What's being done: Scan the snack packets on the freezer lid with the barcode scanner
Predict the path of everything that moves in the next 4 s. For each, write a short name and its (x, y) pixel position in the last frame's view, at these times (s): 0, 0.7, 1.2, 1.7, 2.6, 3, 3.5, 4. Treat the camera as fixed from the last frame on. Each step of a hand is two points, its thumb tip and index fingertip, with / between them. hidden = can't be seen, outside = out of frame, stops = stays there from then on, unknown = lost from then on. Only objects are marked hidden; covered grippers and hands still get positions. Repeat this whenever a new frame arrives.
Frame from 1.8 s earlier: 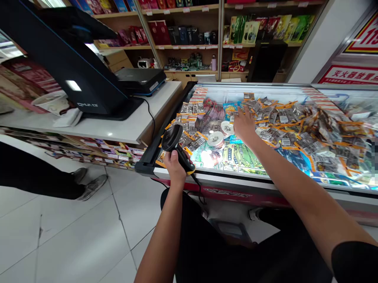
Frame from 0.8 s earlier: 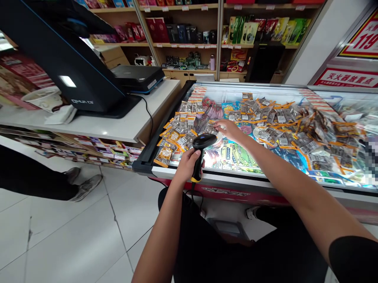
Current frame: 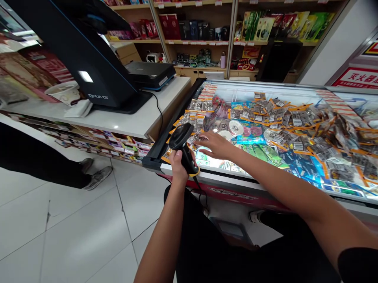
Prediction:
black and yellow barcode scanner: (184, 145) (208, 147) (207, 147) (186, 146) (209, 151) (212, 151) (188, 140) (192, 142)
orange-edged snack packet: (198, 141) (217, 130) (218, 131) (235, 117) hidden hidden hidden hidden
orange-edged snack packet: hidden hidden hidden hidden (219, 127) (218, 128) (236, 113) hidden
left hand: (181, 150)/(189, 151) (208, 147)/(210, 152) (207, 145)/(210, 151) (186, 149)/(190, 152) (208, 151)/(210, 155) (213, 151)/(214, 156) (184, 140)/(194, 147) (194, 146)/(196, 150)
right hand: (201, 150)/(194, 144) (220, 142)/(214, 136) (222, 142)/(217, 139) (232, 121)/(231, 114) (223, 135)/(217, 126) (222, 140)/(220, 124) (235, 118)/(236, 114) (209, 119)/(206, 114)

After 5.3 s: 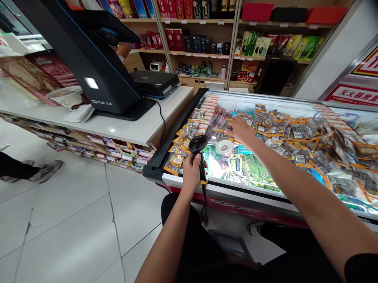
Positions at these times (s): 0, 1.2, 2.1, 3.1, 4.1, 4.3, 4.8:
black and yellow barcode scanner: (199, 152) (198, 151) (199, 150) (201, 149) (218, 143) (196, 149) (190, 154)
orange-edged snack packet: (223, 124) (244, 124) hidden hidden hidden hidden hidden
pile of orange-edged snack packets: (313, 145) (313, 145) (322, 143) (340, 145) (340, 155) stops
left hand: (200, 154)/(202, 156) (199, 155)/(202, 157) (200, 154)/(202, 157) (203, 153)/(203, 154) (220, 144)/(221, 146) (195, 149)/(198, 154) (192, 157)/(195, 161)
right hand: (226, 131)/(229, 127) (241, 128)/(243, 120) (275, 136)/(270, 130) (276, 117)/(281, 111) (274, 106)/(275, 112) (228, 120)/(227, 117) (199, 125)/(199, 121)

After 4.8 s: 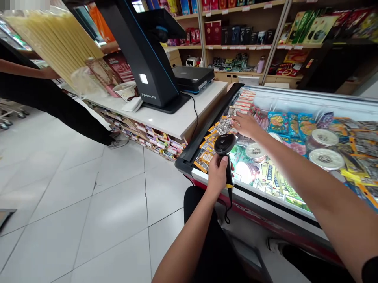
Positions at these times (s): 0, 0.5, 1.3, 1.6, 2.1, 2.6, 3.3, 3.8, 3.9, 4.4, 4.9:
black and yellow barcode scanner: (225, 152) (265, 161) (287, 164) (280, 162) (234, 152) (230, 154) (237, 154) (240, 154) (240, 154) (250, 157) (303, 169)
orange-edged snack packet: (228, 123) (264, 131) (271, 136) (274, 137) (344, 125) hidden hidden hidden hidden hidden hidden
orange-edged snack packet: hidden hidden hidden hidden hidden (230, 125) (231, 125) (234, 122) (234, 122) (277, 122) (301, 128)
left hand: (227, 156)/(228, 160) (269, 165)/(266, 170) (293, 171)/(287, 176) (285, 168)/(280, 173) (239, 157)/(238, 159) (234, 160)/(234, 163) (241, 161)/(239, 161) (244, 162)/(242, 165) (244, 163)/(241, 165) (253, 164)/(251, 162) (310, 179)/(299, 178)
right hand: (233, 122)/(232, 118) (270, 140)/(264, 134) (279, 149)/(274, 134) (277, 148)/(274, 135) (322, 128)/(344, 117) (235, 124)/(234, 122) (231, 126)/(230, 124) (238, 120)/(245, 115) (236, 121)/(242, 115) (283, 117)/(280, 110) (316, 124)/(311, 121)

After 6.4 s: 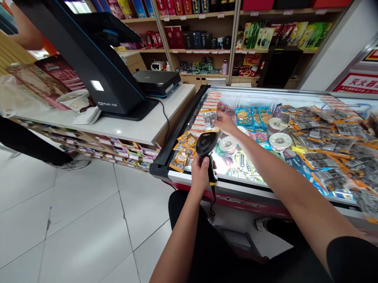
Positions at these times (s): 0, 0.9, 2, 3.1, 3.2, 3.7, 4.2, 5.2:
black and yellow barcode scanner: (207, 151) (235, 141) (194, 160) (259, 153) (258, 152) (209, 158) (201, 167) (251, 146)
orange-edged snack packet: (210, 119) (242, 118) hidden hidden hidden hidden hidden hidden
orange-edged snack packet: hidden (198, 138) hidden (267, 117) (269, 116) (301, 110) hidden hidden
orange-edged snack packet: hidden hidden hidden (193, 145) (193, 145) (193, 145) (185, 147) (260, 118)
left hand: (208, 156)/(211, 156) (241, 148)/(240, 149) (195, 167)/(201, 162) (262, 160)/(259, 163) (260, 160)/(258, 161) (209, 164)/(213, 162) (202, 175)/(205, 176) (257, 153)/(256, 154)
right hand: (211, 121)/(214, 118) (243, 120)/(244, 118) unknown

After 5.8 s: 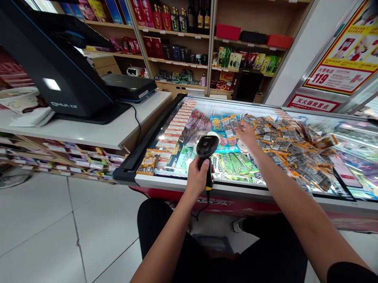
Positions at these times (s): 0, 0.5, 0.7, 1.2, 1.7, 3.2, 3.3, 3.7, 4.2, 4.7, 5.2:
black and yellow barcode scanner: (207, 153) (170, 171) (149, 180) (148, 163) (217, 124) (247, 137) (248, 138) (248, 138) (236, 129) (247, 127) (322, 156)
orange-edged snack packet: (148, 164) (148, 164) (146, 164) (177, 142) (247, 125) (261, 118) (261, 119) (262, 118) (253, 121) hidden hidden
left hand: (208, 159)/(209, 162) (170, 179)/(175, 180) (150, 189)/(161, 187) (147, 170)/(157, 169) (216, 127)/(219, 130) (246, 138)/(243, 143) (248, 140)/(244, 145) (248, 141)/(244, 146) (234, 134)/(236, 133) (248, 145)/(249, 127) (245, 146)/(244, 133)
right hand: (236, 127)/(237, 124) (190, 144)/(188, 140) (157, 163)/(154, 158) (175, 147)/(180, 137) (248, 110)/(246, 120) (272, 110)/(262, 108) (273, 110)/(263, 107) (272, 111)/(263, 105) (259, 117)/(261, 110) (243, 129)/(240, 131) (325, 153)/(312, 153)

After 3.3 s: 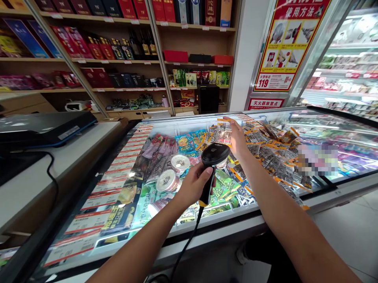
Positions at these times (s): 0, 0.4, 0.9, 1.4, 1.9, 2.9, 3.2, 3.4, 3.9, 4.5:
black and yellow barcode scanner: (213, 162) (213, 162) (196, 154) (208, 149) (302, 160) (285, 149) (323, 120) (290, 120) (269, 122) (286, 111)
orange-edged snack packet: (224, 131) (225, 130) (217, 135) hidden hidden hidden hidden hidden hidden hidden
pile of orange-edged snack packets: (270, 151) (270, 151) (270, 151) (270, 151) (270, 151) (246, 150) (253, 150) (250, 150) (246, 151) (247, 155)
left hand: (212, 166)/(212, 172) (213, 167)/(212, 173) (193, 162)/(199, 158) (215, 172)/(210, 147) (215, 170)/(211, 152) (219, 136)/(216, 132) (221, 137)/(219, 132) (218, 136)/(216, 132) (222, 139)/(220, 134) (216, 137)/(218, 135)
right hand: (233, 119)/(222, 118) (232, 120)/(222, 116) (222, 129)/(223, 121) (201, 154)/(201, 155) (303, 156)/(290, 157) (289, 144)/(274, 147) (324, 119)/(309, 122) (292, 115)/(284, 119) (270, 118)/(263, 123) (287, 110)/(279, 111)

